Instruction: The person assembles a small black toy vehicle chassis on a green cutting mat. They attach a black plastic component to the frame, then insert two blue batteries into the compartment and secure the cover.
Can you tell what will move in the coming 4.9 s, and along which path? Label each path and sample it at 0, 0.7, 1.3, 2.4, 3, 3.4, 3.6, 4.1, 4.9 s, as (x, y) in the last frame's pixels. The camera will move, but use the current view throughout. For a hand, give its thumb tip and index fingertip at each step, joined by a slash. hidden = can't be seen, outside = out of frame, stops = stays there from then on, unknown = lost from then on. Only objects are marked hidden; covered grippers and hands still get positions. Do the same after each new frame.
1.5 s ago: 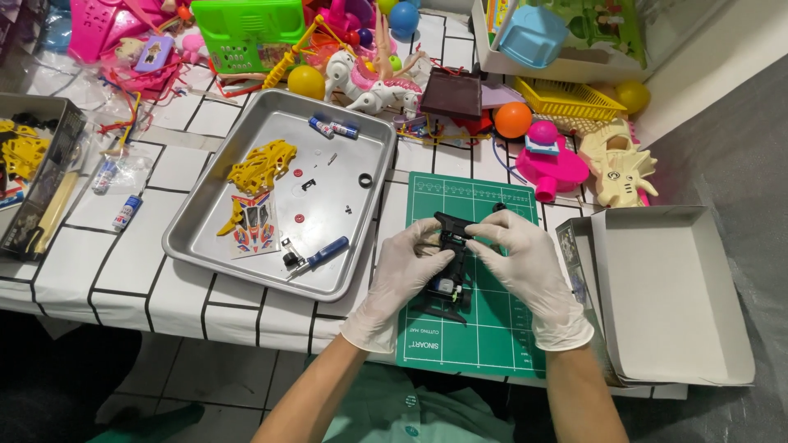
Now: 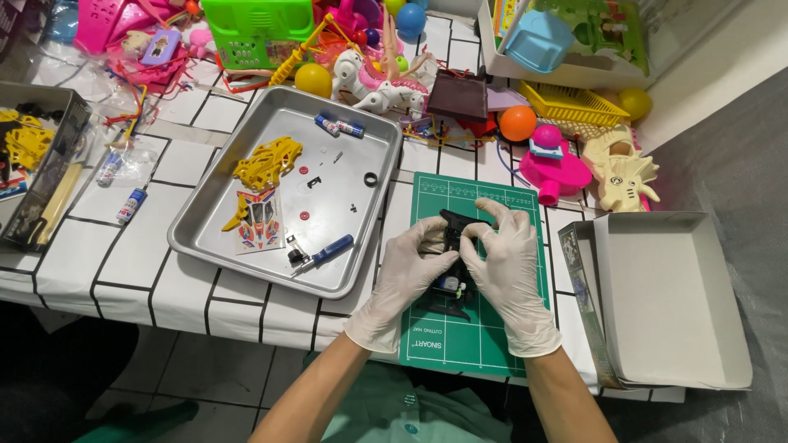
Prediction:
black toy car chassis: (451, 266) (461, 249) (439, 233) (447, 251) (446, 251) (446, 252) (447, 252) (446, 252) (447, 260)
small thin metal part: hidden hidden (466, 309) (458, 234) (450, 232) (450, 226) (452, 225) hidden hidden
left hand: (458, 256)/(449, 222) (461, 245)/(454, 223) (438, 226)/(420, 200) (437, 236)/(426, 207) (444, 228)/(445, 225) (439, 227)/(446, 221) (429, 227)/(438, 216) (427, 226)/(425, 201) (440, 231)/(435, 213)
right hand: (467, 236)/(469, 238) (509, 227)/(490, 210) (479, 273)/(459, 261) (463, 237)/(459, 220) (459, 238)/(453, 228) (464, 230)/(461, 230) (465, 226)/(465, 225) (461, 224)/(462, 227) (479, 224)/(472, 219)

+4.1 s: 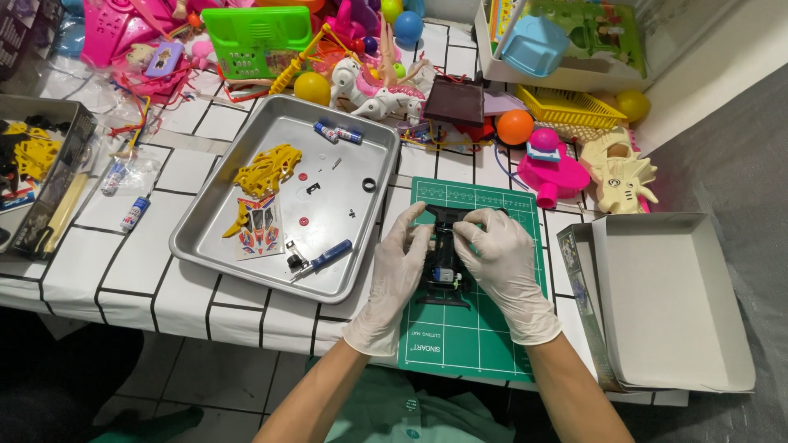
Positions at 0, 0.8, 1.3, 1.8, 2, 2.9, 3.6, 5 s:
black toy car chassis: (445, 256) (445, 264) (446, 265) (441, 275) (441, 289) (441, 275) (447, 268) (447, 268)
tiny dark metal clip: (352, 213) (352, 213) (352, 213) (352, 213) (352, 213) (359, 207) (469, 222) hidden
left hand: (425, 230)/(423, 206) (439, 235)/(433, 217) (437, 236)/(431, 216) (440, 239)/(434, 220) (435, 227)/(426, 233) (436, 240)/(431, 227) stops
right hand: (459, 228)/(460, 231) (477, 228)/(469, 223) (486, 225)/(478, 219) (421, 219)/(410, 211) (361, 209)/(353, 203) (363, 209)/(348, 197) (470, 230)/(466, 211) (450, 229)/(447, 227)

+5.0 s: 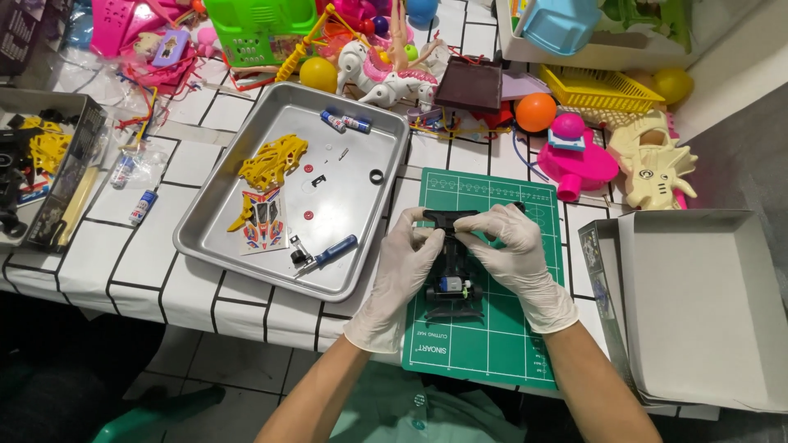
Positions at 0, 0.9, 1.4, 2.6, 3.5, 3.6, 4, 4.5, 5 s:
right hand: (456, 226)/(453, 224) (456, 231)/(440, 224) (470, 222)/(453, 218) (459, 238)/(458, 237) (485, 219)/(479, 215) (487, 217)/(482, 213) (507, 205)/(498, 198) (516, 258)/(507, 242) (510, 280)/(505, 244)

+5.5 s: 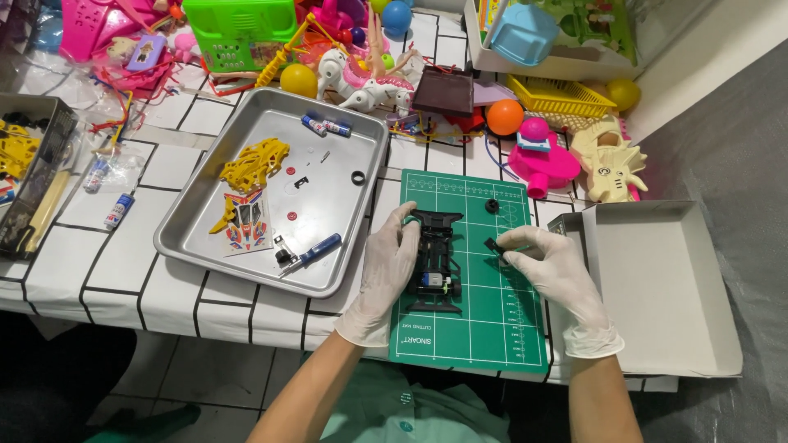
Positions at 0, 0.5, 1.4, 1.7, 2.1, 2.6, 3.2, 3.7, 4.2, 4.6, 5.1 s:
black plastic cover piece: (495, 247) (490, 250) (489, 246) (486, 249) (459, 235) (440, 231) stops
left hand: (412, 227)/(418, 210) (415, 226)/(419, 210) (414, 227)/(421, 211) (414, 227)/(421, 210) (415, 227)/(421, 209) (414, 225)/(421, 210) (431, 230)/(424, 214) stops
right hand: (508, 259)/(493, 241) (495, 263)/(493, 243) (500, 260)/(491, 243) (493, 263)/(486, 244) (463, 250)/(460, 226) (448, 238)/(439, 227) (448, 239)/(439, 232) (456, 240)/(448, 226) (444, 239)/(448, 229) stops

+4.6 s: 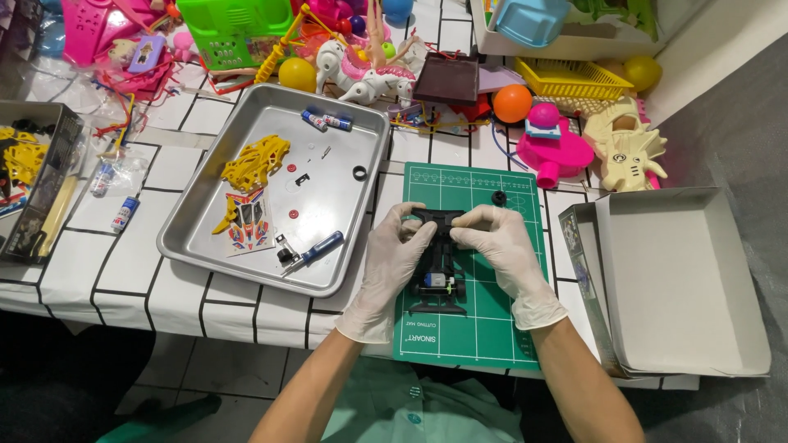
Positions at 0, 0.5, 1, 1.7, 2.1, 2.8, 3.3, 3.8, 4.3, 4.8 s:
left hand: (433, 226)/(425, 210) (432, 225)/(423, 210) (430, 224)/(423, 209) (429, 226)/(421, 211) (429, 224)/(424, 207) (430, 225)/(425, 207) (433, 227)/(426, 206) (438, 233)/(424, 203) (438, 232)/(424, 201) (451, 252)/(432, 202)
right hand: (443, 234)/(450, 223) (445, 233)/(449, 221) (437, 235)/(441, 217) (436, 239)/(441, 221) (450, 232)/(448, 211) (457, 226)/(455, 212) (457, 225)/(454, 211) (451, 233)/(453, 212) (451, 234)/(452, 211) (456, 223)/(459, 204)

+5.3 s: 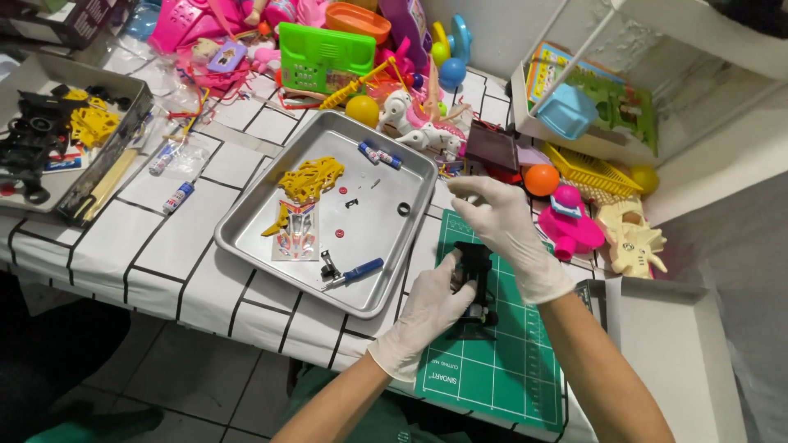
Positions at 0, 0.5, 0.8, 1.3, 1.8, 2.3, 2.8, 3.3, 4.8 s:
black plastic cover piece: (475, 258) (471, 256) (468, 254) (485, 260) (488, 256) (484, 257) (489, 257) (492, 258) (481, 258)
blue and white battery: (388, 159) (382, 159) (398, 162) (518, 248) (508, 280) (503, 279) (501, 281) (505, 278) (499, 284)
left hand: (475, 284)/(467, 254) (464, 276)/(457, 251) (466, 272)/(460, 262) (483, 290)/(476, 250) (487, 279)/(479, 253) (484, 278)/(460, 250) (486, 277)/(477, 254) (489, 278)/(486, 257) (478, 280)/(462, 251)
right hand: (450, 202)/(445, 182) (389, 168)/(388, 162) (400, 170)/(400, 169) (531, 249)/(541, 232) (517, 273)/(519, 260) (519, 273)/(518, 266) (516, 273)/(514, 265) (520, 269)/(518, 265) (506, 280)/(512, 271)

